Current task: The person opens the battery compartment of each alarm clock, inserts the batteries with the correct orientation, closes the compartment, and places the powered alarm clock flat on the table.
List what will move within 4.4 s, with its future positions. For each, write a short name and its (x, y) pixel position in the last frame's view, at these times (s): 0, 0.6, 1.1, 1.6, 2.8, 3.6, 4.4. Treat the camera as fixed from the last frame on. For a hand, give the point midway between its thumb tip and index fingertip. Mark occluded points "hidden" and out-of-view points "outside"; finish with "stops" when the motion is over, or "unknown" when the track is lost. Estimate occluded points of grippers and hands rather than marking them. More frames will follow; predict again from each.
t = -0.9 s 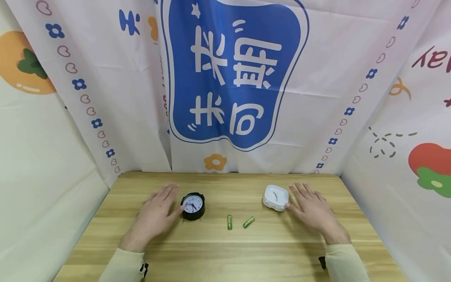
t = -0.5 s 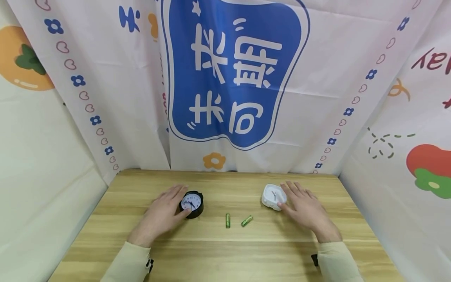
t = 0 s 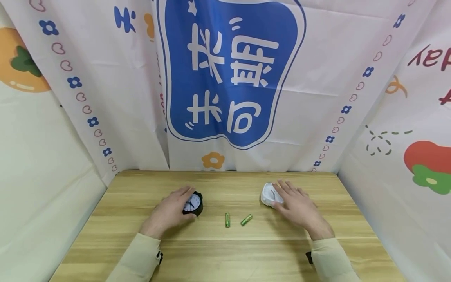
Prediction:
black round twin-bell alarm clock: (193, 204) (196, 202) (201, 200) (207, 199) (224, 207) (227, 211) (230, 206)
left hand: (189, 202) (192, 201) (197, 197) (203, 197) (219, 205) (223, 206) (221, 209)
right hand: (267, 192) (263, 191) (256, 191) (250, 192) (229, 202) stops

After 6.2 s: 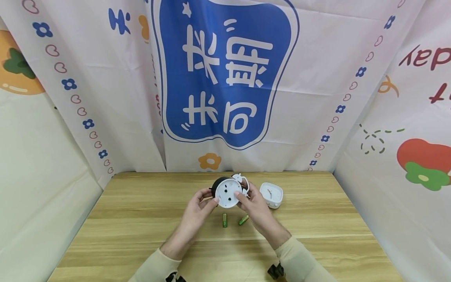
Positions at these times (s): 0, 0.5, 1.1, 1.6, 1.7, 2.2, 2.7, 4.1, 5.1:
black round twin-bell alarm clock: (228, 192) (229, 196) (230, 208) (228, 214) (227, 214) (218, 207) (210, 208) (205, 217) (207, 217)
left hand: (210, 195) (210, 196) (213, 200) (215, 204) (215, 205) (203, 200) (195, 201) (190, 206) (198, 214)
right hand: (229, 187) (230, 188) (226, 197) (223, 203) (223, 202) (228, 200) (229, 201) (228, 203) (225, 206)

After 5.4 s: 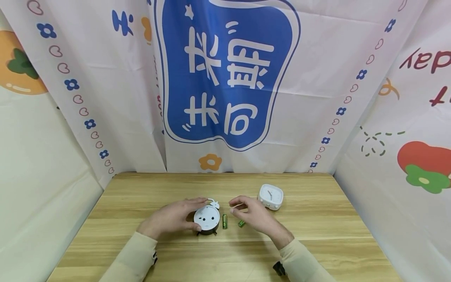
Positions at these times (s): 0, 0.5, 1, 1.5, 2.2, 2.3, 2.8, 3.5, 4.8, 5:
right hand: (224, 207) (219, 208) (214, 209) (209, 213) (206, 222) (206, 222) (209, 223) (208, 222) (211, 216) (211, 213)

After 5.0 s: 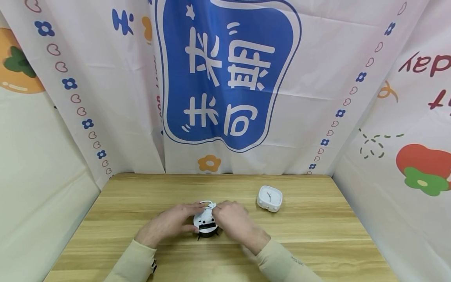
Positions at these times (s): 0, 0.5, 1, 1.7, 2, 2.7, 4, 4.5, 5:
right hand: (211, 214) (216, 209) (223, 206) (229, 208) (230, 211) (230, 213) (238, 221) stops

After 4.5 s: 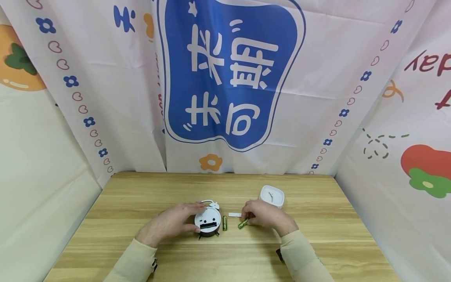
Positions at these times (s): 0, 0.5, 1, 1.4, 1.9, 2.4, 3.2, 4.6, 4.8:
green AA battery: (243, 224) (241, 222) (236, 217) (230, 214) (223, 217) (216, 221) (213, 225) stops
right hand: (239, 223) (237, 221) (232, 216) (227, 213) (219, 216) (213, 220) (210, 224) stops

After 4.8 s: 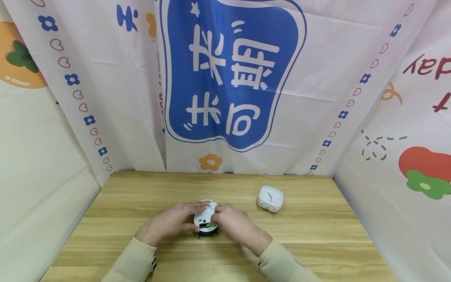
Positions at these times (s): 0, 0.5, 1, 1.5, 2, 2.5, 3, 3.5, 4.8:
right hand: (207, 224) (205, 223) (207, 224) (205, 229) (205, 230) (206, 231) (206, 230) (211, 224) (227, 216)

